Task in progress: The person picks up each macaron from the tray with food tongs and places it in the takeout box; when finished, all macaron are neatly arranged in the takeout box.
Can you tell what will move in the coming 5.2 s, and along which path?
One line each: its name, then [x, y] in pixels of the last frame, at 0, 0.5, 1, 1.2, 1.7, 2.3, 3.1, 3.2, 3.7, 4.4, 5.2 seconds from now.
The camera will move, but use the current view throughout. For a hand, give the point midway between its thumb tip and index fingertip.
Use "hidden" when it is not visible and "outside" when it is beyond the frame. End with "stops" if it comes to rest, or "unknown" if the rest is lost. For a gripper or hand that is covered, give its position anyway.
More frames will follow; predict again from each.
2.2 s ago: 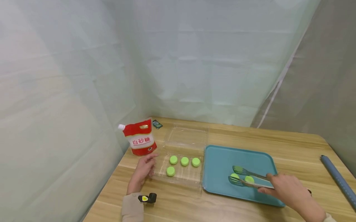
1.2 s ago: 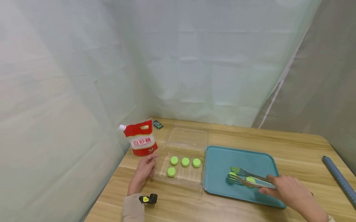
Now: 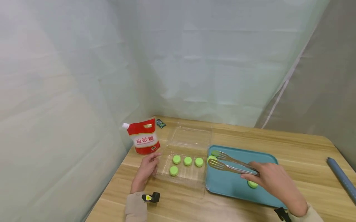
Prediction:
metal food tongs: [240, 167] [224, 164] [214, 164] [211, 164] [209, 167] [208, 169] [227, 169] [230, 168] [249, 173] [271, 186] [278, 194]
green macaron: [212, 160] [198, 160] [190, 160] [187, 162] [186, 168] [186, 173] stops
right hand: [242, 179] [226, 175] [216, 174] [212, 174] [208, 176] [208, 177] [225, 175] [229, 175] [249, 184] [272, 195] [282, 208]

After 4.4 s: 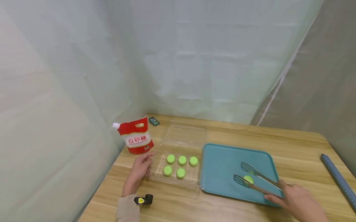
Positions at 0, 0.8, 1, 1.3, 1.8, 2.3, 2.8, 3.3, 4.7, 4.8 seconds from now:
metal food tongs: [266, 186] [273, 193] [273, 193] [271, 190] [266, 181] [255, 173] [242, 166] [227, 164] [203, 168] [203, 168]
green macaron: [248, 180] [248, 180] [248, 181] [247, 179] [238, 172] [227, 168] [214, 164] [200, 164] [193, 172] [192, 172]
right hand: [266, 195] [276, 207] [276, 206] [274, 203] [269, 192] [259, 184] [245, 177] [230, 174] [201, 169] [201, 168]

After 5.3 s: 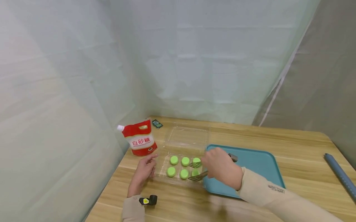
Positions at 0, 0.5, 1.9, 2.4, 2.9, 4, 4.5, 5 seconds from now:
metal food tongs: [207, 168] [214, 157] [264, 142] [288, 152] hidden [314, 182] [313, 184] [312, 186]
right hand: [206, 174] [213, 167] [258, 147] [285, 157] unknown

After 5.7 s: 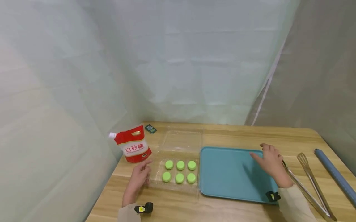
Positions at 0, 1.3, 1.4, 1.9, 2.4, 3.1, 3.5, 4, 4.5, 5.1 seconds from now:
clear hinged takeout box: [177, 162] [177, 162] [178, 162] [178, 161] [178, 154] [178, 156] [176, 159] [175, 165] stops
left hand: [145, 165] [145, 165] [145, 165] [145, 165] [145, 165] [145, 166] [145, 166] [145, 165] [133, 163] [136, 173]
right hand: [250, 149] [198, 144] [197, 145] [196, 145] [199, 138] [199, 139] [199, 142] [199, 152] [196, 168] [195, 182]

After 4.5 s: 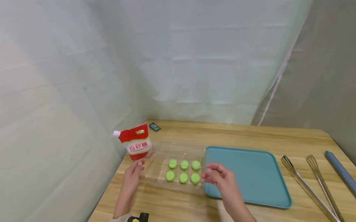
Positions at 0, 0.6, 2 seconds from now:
left hand: [137, 162] [140, 172] [142, 175]
right hand: [200, 168] [199, 183] [198, 193]

